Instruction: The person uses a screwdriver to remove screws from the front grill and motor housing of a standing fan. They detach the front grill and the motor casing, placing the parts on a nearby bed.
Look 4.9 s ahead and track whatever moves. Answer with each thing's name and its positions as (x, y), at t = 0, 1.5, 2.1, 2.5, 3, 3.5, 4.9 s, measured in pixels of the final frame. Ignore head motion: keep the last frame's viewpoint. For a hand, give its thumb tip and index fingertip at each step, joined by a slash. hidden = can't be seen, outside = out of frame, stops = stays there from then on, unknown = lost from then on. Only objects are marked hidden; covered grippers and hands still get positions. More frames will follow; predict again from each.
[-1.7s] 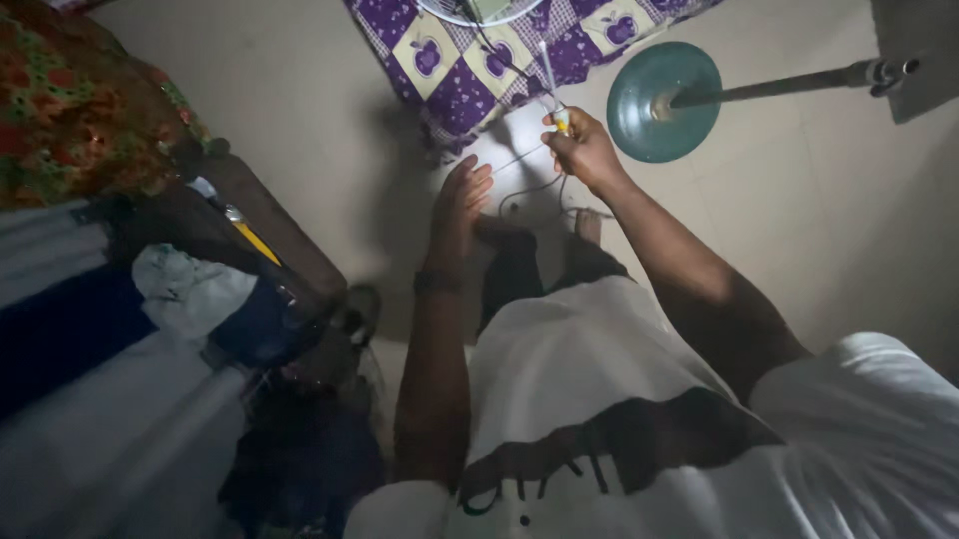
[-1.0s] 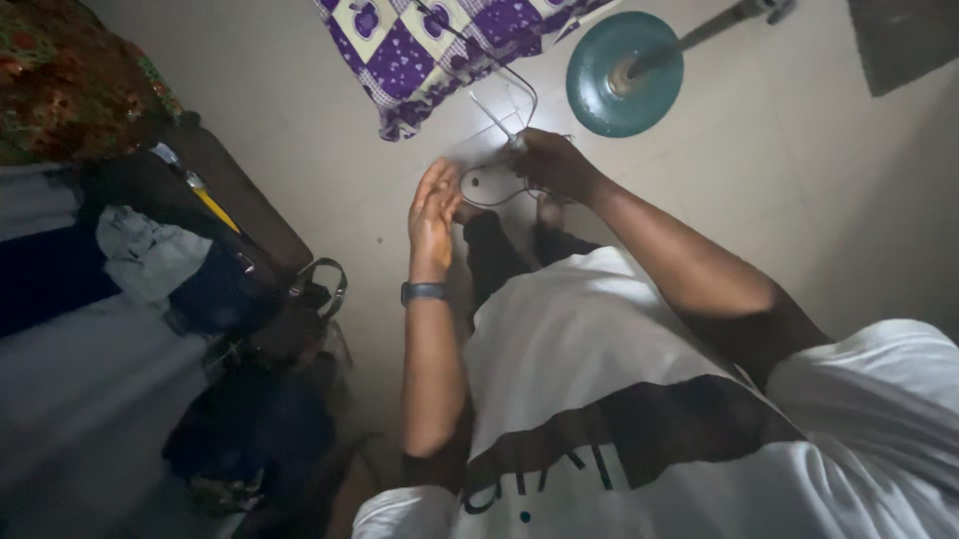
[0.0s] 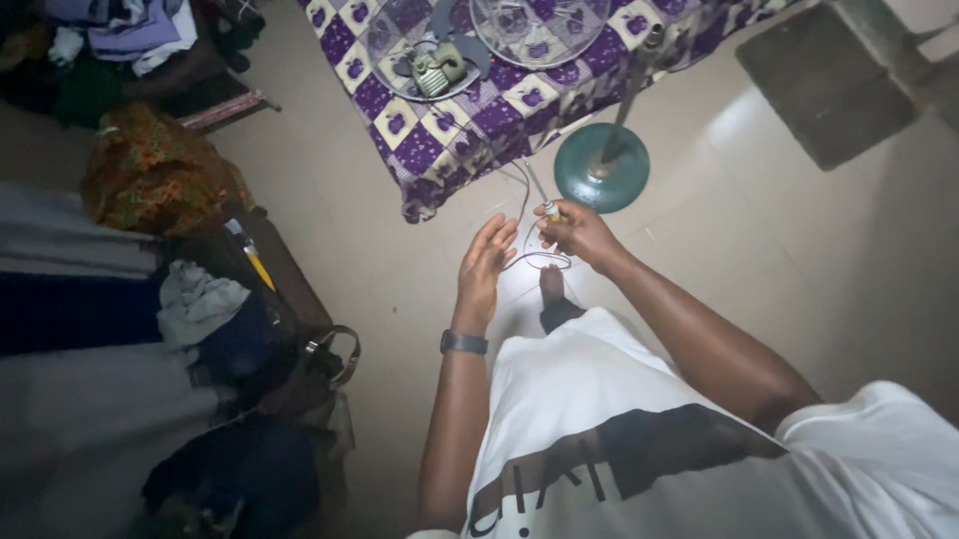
yellow and white screwdriver: (547, 204) (802, 73) outside outside outside outside (671, 15)
black power cord: (524, 252) (527, 229) stops
left hand: (499, 240)/(501, 219) (682, 107)/(686, 109) (665, 50)/(669, 54) (651, 57)/(653, 61) (701, 51)/(693, 61) (694, 22)/(657, 31) (711, 16)/(665, 9)
right hand: (543, 225)/(540, 217) (804, 104)/(785, 87) outside/(755, 1) outside outside outside outside/(666, 1)

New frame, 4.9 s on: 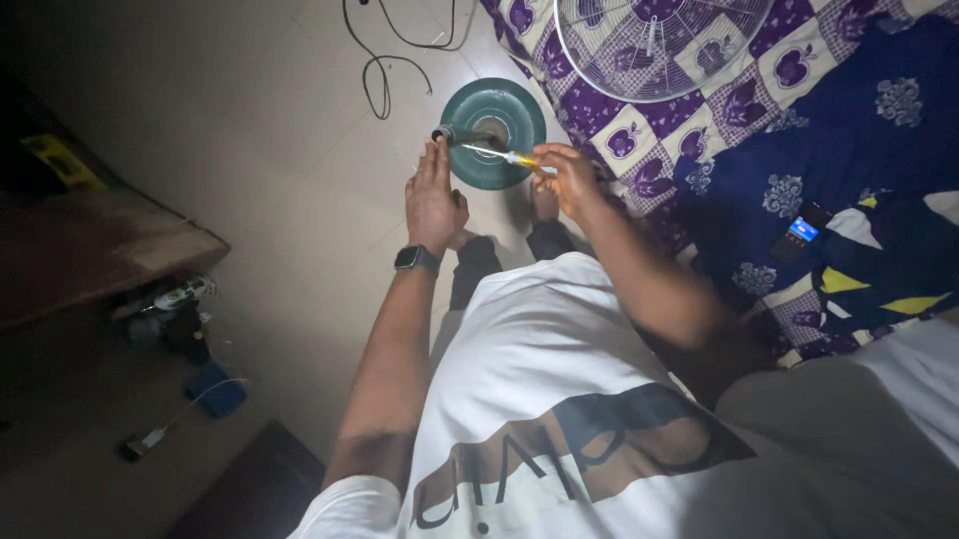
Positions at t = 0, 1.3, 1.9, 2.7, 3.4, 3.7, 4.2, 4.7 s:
left hand: (454, 195)/(436, 135) (450, 206)/(435, 138) (452, 206)/(436, 136) (453, 207)/(435, 136) (454, 206)/(436, 135) (454, 206)/(435, 136) (453, 207)/(437, 135) (450, 184)/(446, 177)
right hand: (543, 158)/(538, 150) (542, 157)/(537, 149) (541, 160)/(536, 153) (541, 159)/(537, 151) (545, 157)/(539, 150) (545, 159)/(539, 152) (504, 165)/(501, 176) (538, 172)/(528, 175)

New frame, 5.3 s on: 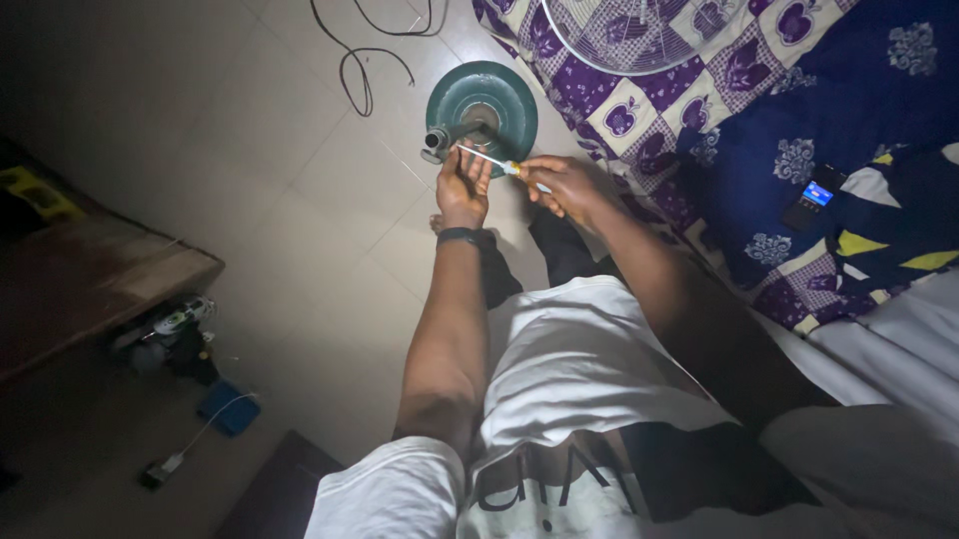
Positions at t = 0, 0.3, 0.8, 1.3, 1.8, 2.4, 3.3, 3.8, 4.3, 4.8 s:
yellow and white screwdriver: (508, 168) (507, 167) (510, 165) (510, 163) (508, 149) (506, 160) (507, 153) stops
left hand: (452, 150)/(459, 142) (452, 152)/(458, 144) (452, 151)/(460, 144) (453, 152)/(459, 147) (453, 149)/(461, 142) (450, 151)/(459, 139) (450, 146)/(458, 141) (461, 145)/(466, 138) (470, 140)/(479, 134) (457, 148)/(463, 136)
right hand: (525, 174)/(519, 172) (528, 174)/(520, 172) (530, 167)/(522, 169) (533, 165)/(522, 168) (522, 158)/(516, 145) (520, 174)/(523, 161) (509, 170)/(509, 149) (523, 157)/(524, 152) (546, 130)/(541, 152) (537, 148)/(533, 168)

